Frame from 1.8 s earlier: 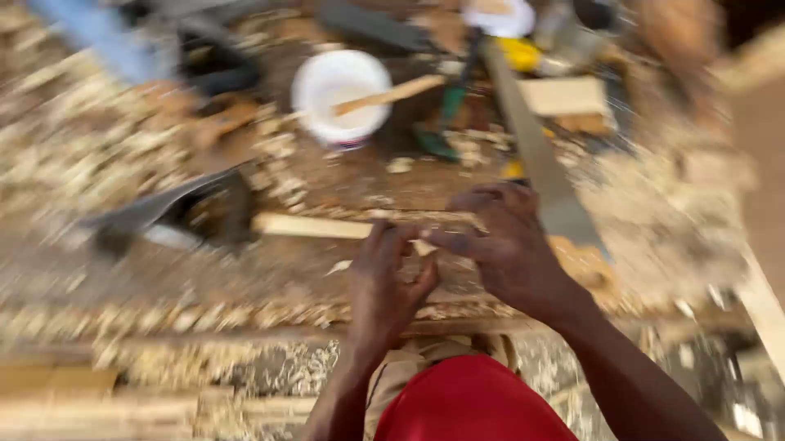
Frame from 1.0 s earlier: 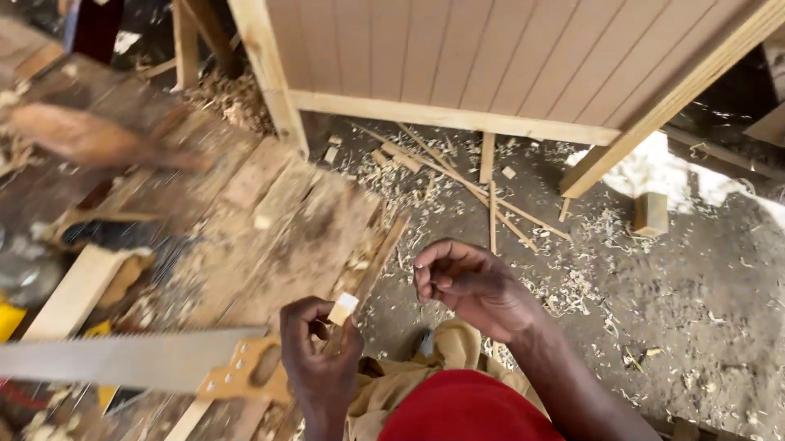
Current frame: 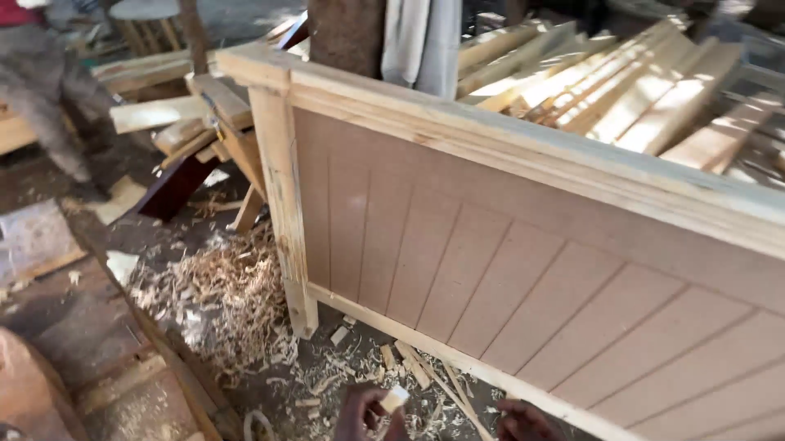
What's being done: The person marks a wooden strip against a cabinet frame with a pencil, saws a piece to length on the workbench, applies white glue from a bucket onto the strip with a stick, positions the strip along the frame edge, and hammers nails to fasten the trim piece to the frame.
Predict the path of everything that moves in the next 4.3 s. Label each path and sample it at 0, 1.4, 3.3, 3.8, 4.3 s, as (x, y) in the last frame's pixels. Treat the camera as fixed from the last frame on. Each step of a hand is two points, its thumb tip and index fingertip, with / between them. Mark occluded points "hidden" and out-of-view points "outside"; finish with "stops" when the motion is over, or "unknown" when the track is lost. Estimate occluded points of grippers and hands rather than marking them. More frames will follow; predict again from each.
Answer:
small pale wood block: (394, 399) (255, 154) (285, 73) (283, 62) (284, 69)
left hand: (397, 406)/(386, 395) (260, 164)/(249, 151) (290, 80)/(286, 55) (287, 58)/(286, 53) (290, 76)/(282, 58)
right hand: (517, 419)/(496, 405) (281, 80)/(269, 62) (490, 160)/(492, 141) unknown

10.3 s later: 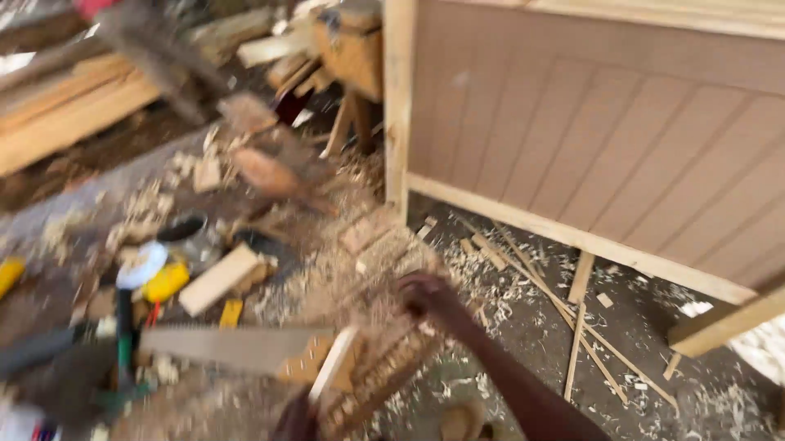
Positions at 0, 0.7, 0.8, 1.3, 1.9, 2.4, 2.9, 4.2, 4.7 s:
long thin wooden strip: hidden (519, 271) (512, 237) (498, 152) (446, 60) outside outside outside outside
red pencil: hidden (672, 212) (665, 190) (595, 111) (533, 19) outside outside outside outside
right hand: (409, 292)/(396, 292) (641, 218)/(631, 199) (634, 198)/(626, 185) (578, 126)/(572, 118) (517, 22)/(514, 22) outside outside outside outside

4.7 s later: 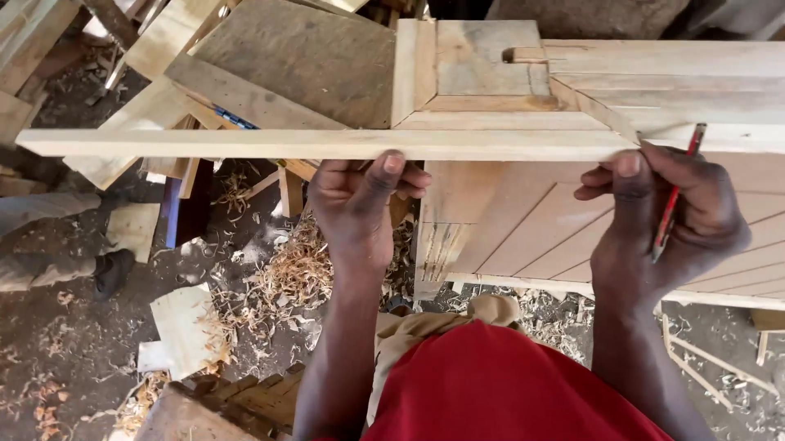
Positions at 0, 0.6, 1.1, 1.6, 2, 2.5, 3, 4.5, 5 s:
long thin wooden strip: (329, 145) (342, 141) (427, 140) (479, 145) (508, 146) (402, 131) (347, 144) (339, 163) (295, 165)
red pencil: (676, 194) (685, 188) (705, 188) (718, 187) (696, 187) (687, 183) (683, 187) (691, 199) (754, 117)
left hand: (396, 160)/(397, 158) (406, 156)/(407, 153) (417, 156)/(406, 145) (414, 159)/(395, 151) (419, 158)/(401, 185) (415, 157)/(412, 149) (404, 157)/(412, 159) (443, 178)/(413, 175) (442, 177)/(407, 178)
right hand: (630, 155)/(636, 155) (638, 151)/(647, 155) (649, 167)/(665, 140) (676, 163)/(684, 145) (655, 169)/(692, 145) (634, 159)/(646, 155) (620, 159)/(640, 157) (626, 177)/(647, 170) outside/(759, 82)

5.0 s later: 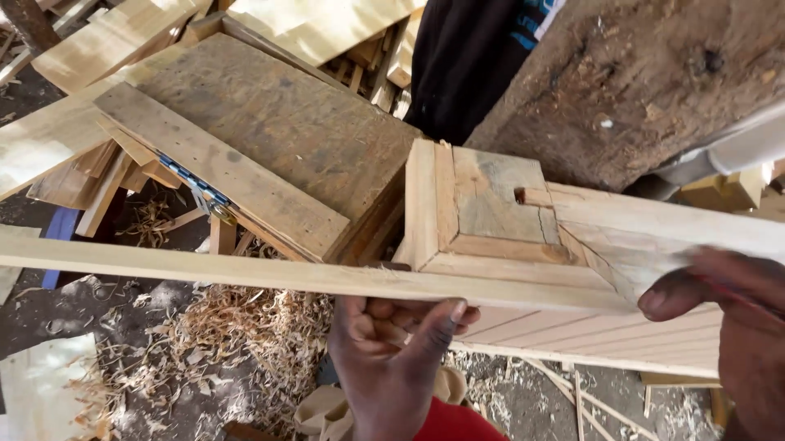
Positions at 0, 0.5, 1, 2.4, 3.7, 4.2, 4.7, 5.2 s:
long thin wooden strip: (288, 274) (273, 270) (283, 270) outside outside outside outside outside
red pencil: (731, 292) (434, 214) (394, 186) hidden outside outside outside outside
left hand: (456, 307)/(413, 296) (458, 295)/(409, 257) (464, 296)/(398, 261) outside outside outside outside outside
right hand: outside/(726, 255) (496, 202)/(413, 209) (431, 200)/(398, 247) (676, 401)/(652, 386) outside outside outside outside

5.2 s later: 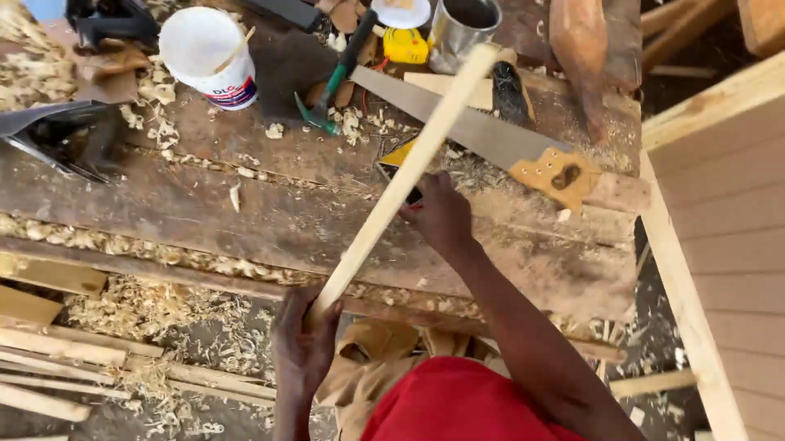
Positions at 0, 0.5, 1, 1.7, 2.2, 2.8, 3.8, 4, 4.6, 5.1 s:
long thin wooden strip: (399, 187) (371, 227) (390, 229) (392, 237) (392, 236) (390, 237) (397, 249) stops
red pencil: (415, 208) (491, 339) (441, 295) (386, 248) (372, 242) hidden (361, 259) (397, 261) (400, 263) (387, 251)
yellow and black try square: (397, 162) (473, 283) (361, 247) (365, 239) (365, 239) (366, 238) (372, 239) (370, 251) (377, 239) (377, 238)
left hand: (339, 304)/(326, 290) (322, 239)/(317, 229) (349, 281)/(363, 229) (344, 262)/(349, 242) (346, 262)/(348, 243) (342, 262)/(349, 242) (334, 261)/(359, 236) (345, 284)/(361, 252) (355, 264)/(359, 251) (353, 261)/(356, 252)
right hand: (400, 209)/(421, 189) (455, 318)/(447, 301) (346, 276)/(343, 278) (389, 260)/(384, 237) (374, 245)/(371, 227) (376, 260)/(367, 247) (340, 275)/(351, 261) (359, 285)/(378, 257) (369, 285)/(381, 266) (389, 263)/(387, 248)

